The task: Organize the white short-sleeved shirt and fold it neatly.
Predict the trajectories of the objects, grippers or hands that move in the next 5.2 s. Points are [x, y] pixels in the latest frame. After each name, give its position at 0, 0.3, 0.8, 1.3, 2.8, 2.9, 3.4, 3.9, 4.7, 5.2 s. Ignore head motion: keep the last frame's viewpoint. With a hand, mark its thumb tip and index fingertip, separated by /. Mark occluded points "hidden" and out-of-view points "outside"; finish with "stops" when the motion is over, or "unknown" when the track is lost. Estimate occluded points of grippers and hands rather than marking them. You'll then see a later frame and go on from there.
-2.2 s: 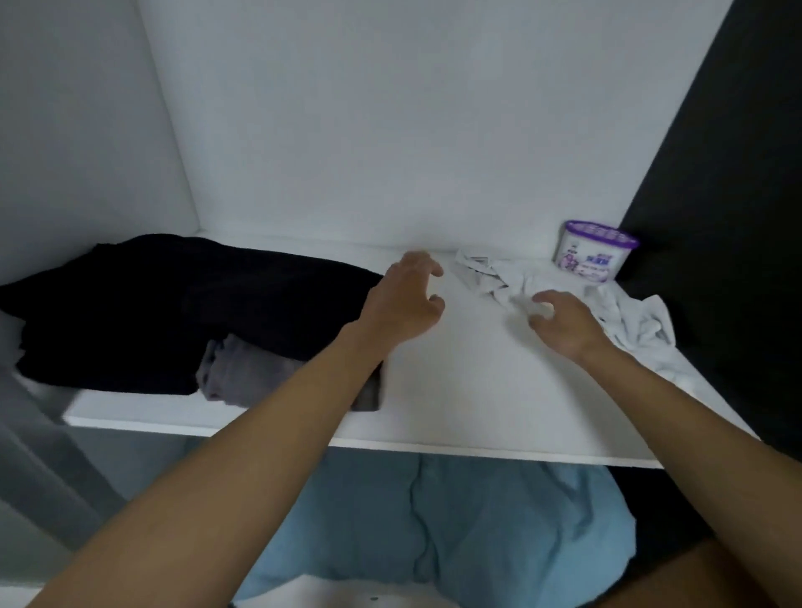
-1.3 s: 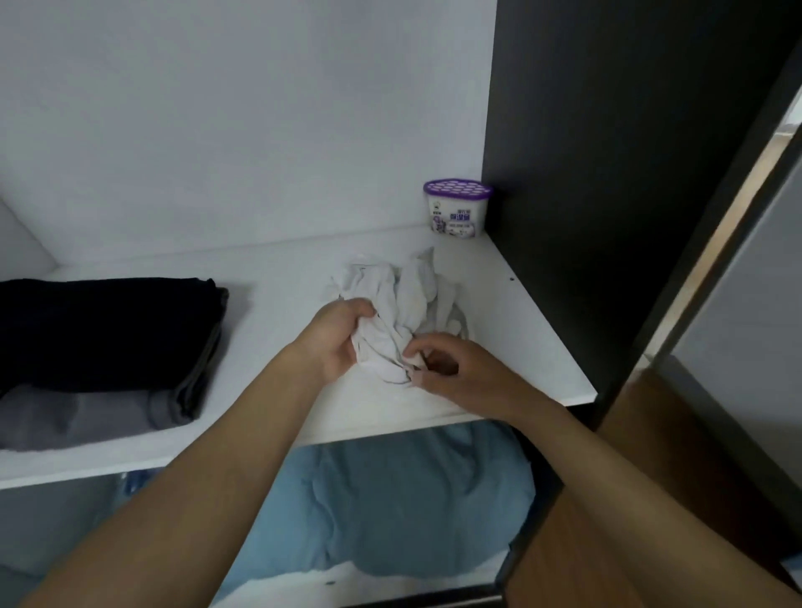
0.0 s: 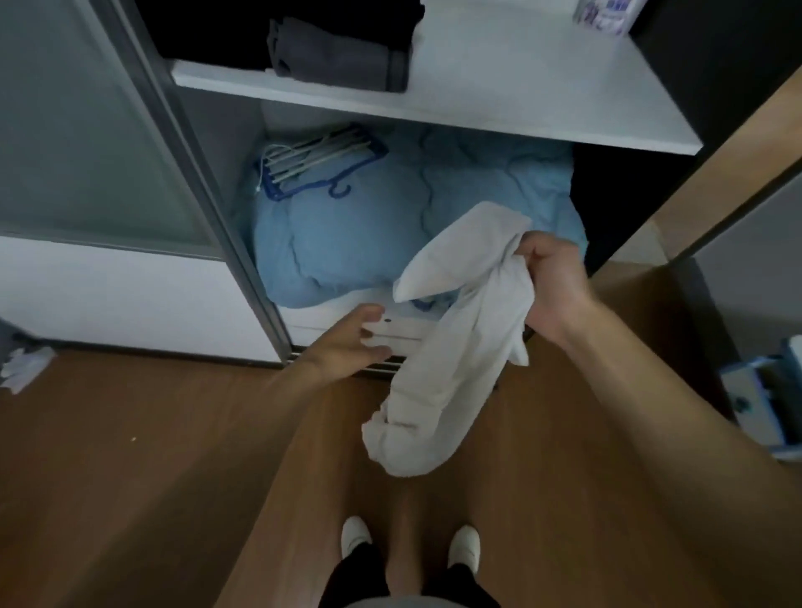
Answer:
white short-sleeved shirt: [457, 338] [511, 352] [570, 351] [518, 428] [568, 402] [553, 398] [498, 381] [504, 415] [498, 410] [508, 418]
left hand: [394, 353]/[387, 316] [514, 351]/[495, 328] [555, 437]/[525, 390] [507, 337]/[514, 341] [491, 327]/[498, 345] [495, 319]/[505, 334] [408, 335]/[417, 339] [391, 327]/[398, 332] [426, 345]/[405, 355] [498, 371]/[497, 384]
right hand: [504, 255]/[496, 252] [531, 290]/[513, 286] [605, 288]/[591, 278] [571, 398]/[568, 375] [601, 313]/[591, 312] [587, 335]/[580, 330] [578, 322]/[579, 346] [542, 381]/[543, 389] [590, 359]/[604, 392] [528, 377]/[523, 401]

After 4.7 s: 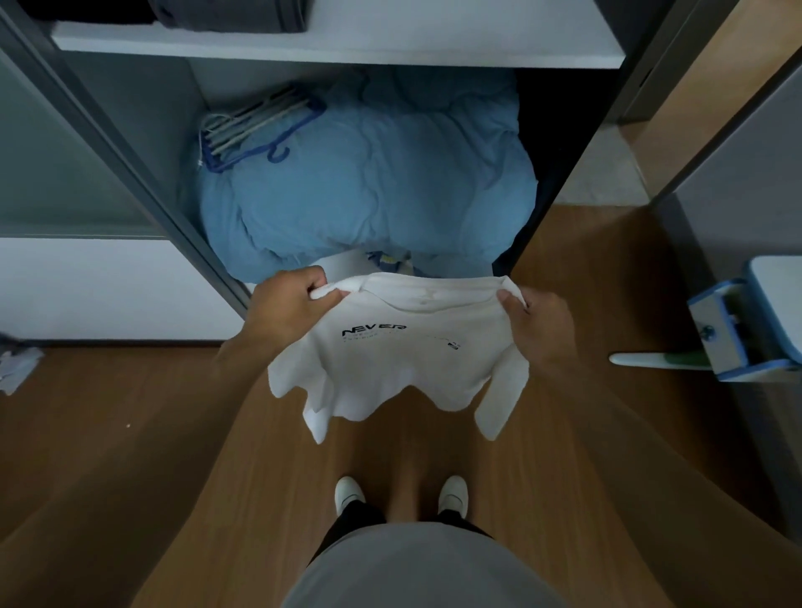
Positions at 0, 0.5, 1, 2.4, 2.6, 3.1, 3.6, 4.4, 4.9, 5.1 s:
white short-sleeved shirt: [403, 345] [410, 351] [410, 354] [417, 380] [422, 377] [421, 369] [417, 383] [383, 368] [398, 371] [407, 380]
left hand: [339, 291]/[317, 303] [410, 310]/[413, 323] [402, 286]/[401, 322] [403, 325]/[393, 318] [392, 335]/[389, 332] [402, 325]/[411, 315] [372, 371]/[368, 369] [310, 336]/[320, 337] [300, 337]/[303, 340] [304, 334]/[311, 323]
right hand: [504, 289]/[514, 319] [436, 311]/[434, 335] [436, 318]/[426, 329] [427, 319]/[429, 320] [429, 310]/[423, 311] [419, 309]/[414, 314] [423, 319]/[416, 321] [460, 341]/[454, 348] [405, 349]/[434, 356] [430, 351]/[443, 364]

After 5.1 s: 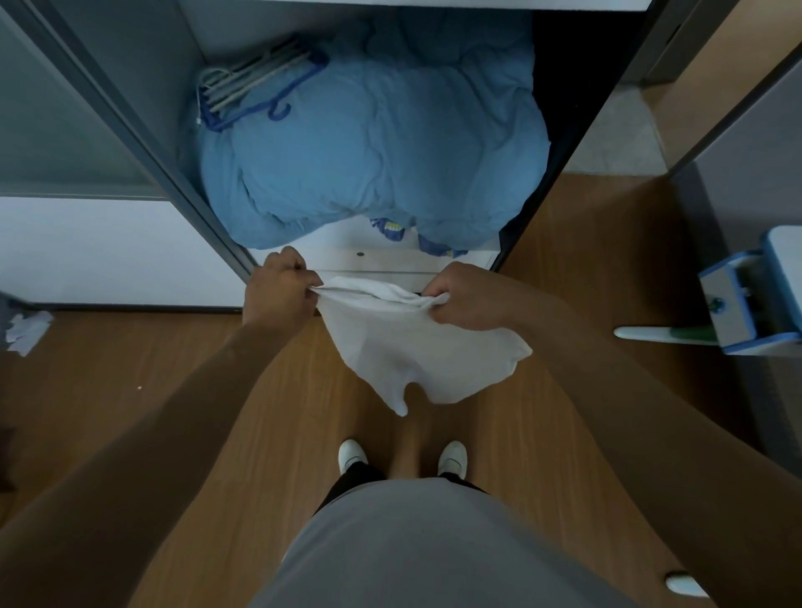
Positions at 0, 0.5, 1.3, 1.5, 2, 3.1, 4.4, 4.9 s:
white short-sleeved shirt: [407, 341] [418, 361] [434, 319] [433, 320] [432, 321] [412, 334] [404, 337] [423, 320]
left hand: [305, 294]/[312, 283] [359, 280]/[367, 279] [421, 292]/[432, 285] [420, 290]/[420, 298] [400, 251]/[412, 256] [380, 255]/[391, 272] [364, 291]/[376, 283] [347, 242]/[364, 238]
right hand: [431, 311]/[444, 324] [397, 335]/[411, 333] [399, 261]/[421, 279] [411, 271]/[431, 275] [512, 237]/[476, 264] [451, 292]/[446, 282] [447, 310]/[456, 304] [454, 285]/[448, 283]

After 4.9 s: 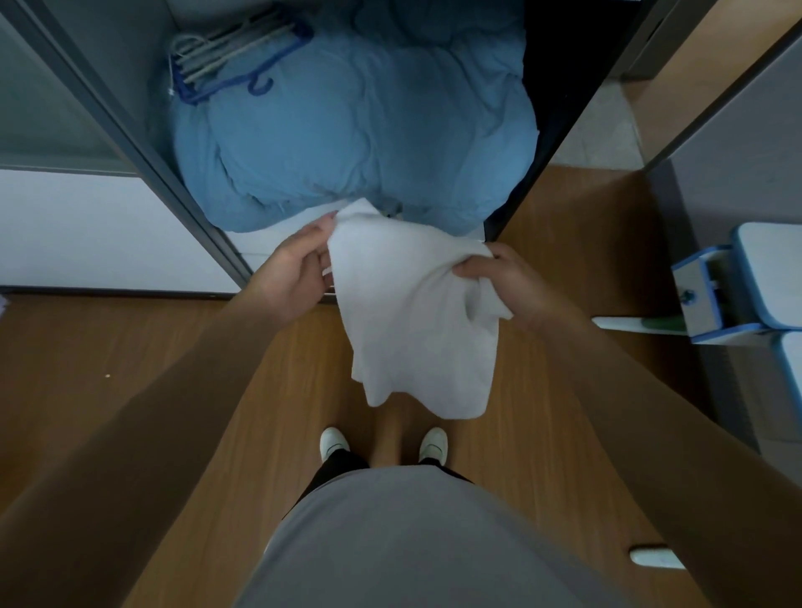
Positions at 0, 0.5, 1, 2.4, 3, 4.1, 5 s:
white short-sleeved shirt: [416, 307] [401, 299] [381, 268] [262, 293] [229, 213] outside outside
left hand: [338, 225]/[354, 222] [388, 273]/[395, 258] [340, 230]/[355, 245] [245, 294]/[233, 235] [215, 199]/[232, 163] outside outside
right hand: [449, 272]/[442, 270] [446, 258]/[431, 255] [473, 242]/[431, 267] [338, 287]/[341, 269] [350, 199]/[336, 188] outside outside

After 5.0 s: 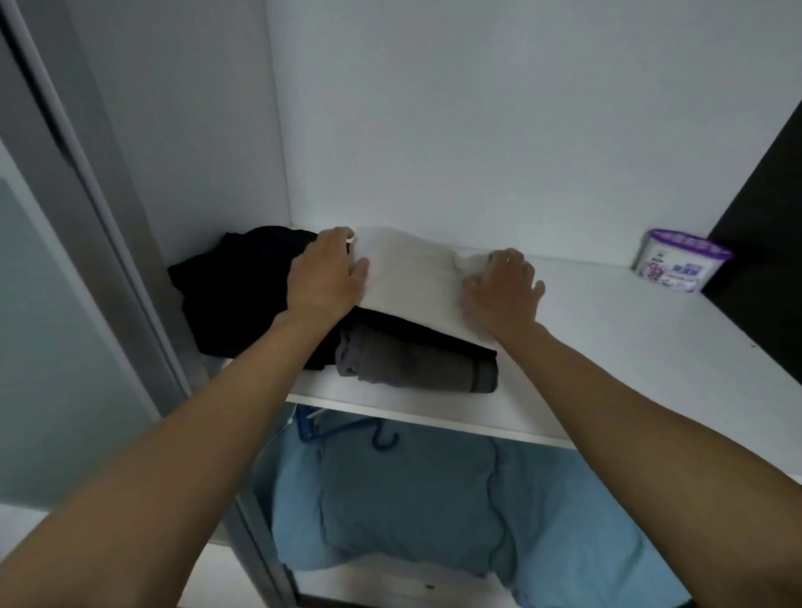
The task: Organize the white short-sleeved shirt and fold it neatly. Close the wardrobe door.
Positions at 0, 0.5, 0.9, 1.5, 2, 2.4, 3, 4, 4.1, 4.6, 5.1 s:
white short-sleeved shirt: [417, 278] [416, 269] [430, 232] [433, 219] [434, 228] [434, 228] [434, 228] hidden hidden hidden hidden
pile of black clothes: [244, 291] [273, 283] [309, 246] [315, 236] [310, 245] [310, 245] [310, 245] hidden hidden hidden hidden
folded black shirt: [414, 332] [381, 308] [400, 262] [406, 246] [423, 259] [423, 259] [423, 259] hidden hidden hidden hidden
folded gray garment: [416, 364] [400, 351] [415, 299] [419, 276] [430, 280] [430, 280] [430, 280] hidden hidden hidden hidden
sliding wardrobe door with frosted glass: [132, 251] [132, 251] [132, 251] [132, 251] [132, 251] [168, 352] [180, 365] [520, 425] [545, 423] [672, 457] [729, 476]
left hand: [362, 256]/[348, 234] [318, 283]/[306, 260] [343, 249]/[333, 231] [341, 256]/[334, 227] [289, 344]/[303, 310] [176, 438]/[177, 377] [245, 410]/[221, 364] [586, 389]/[668, 362] [642, 399]/[726, 369] outside outside
right hand: [475, 281]/[492, 264] [403, 274]/[415, 255] [419, 234]/[427, 224] [424, 229]/[429, 215] [396, 305]/[385, 307] [181, 267]/[169, 290] [235, 265]/[207, 293] outside/[733, 366] outside/[799, 365] outside outside

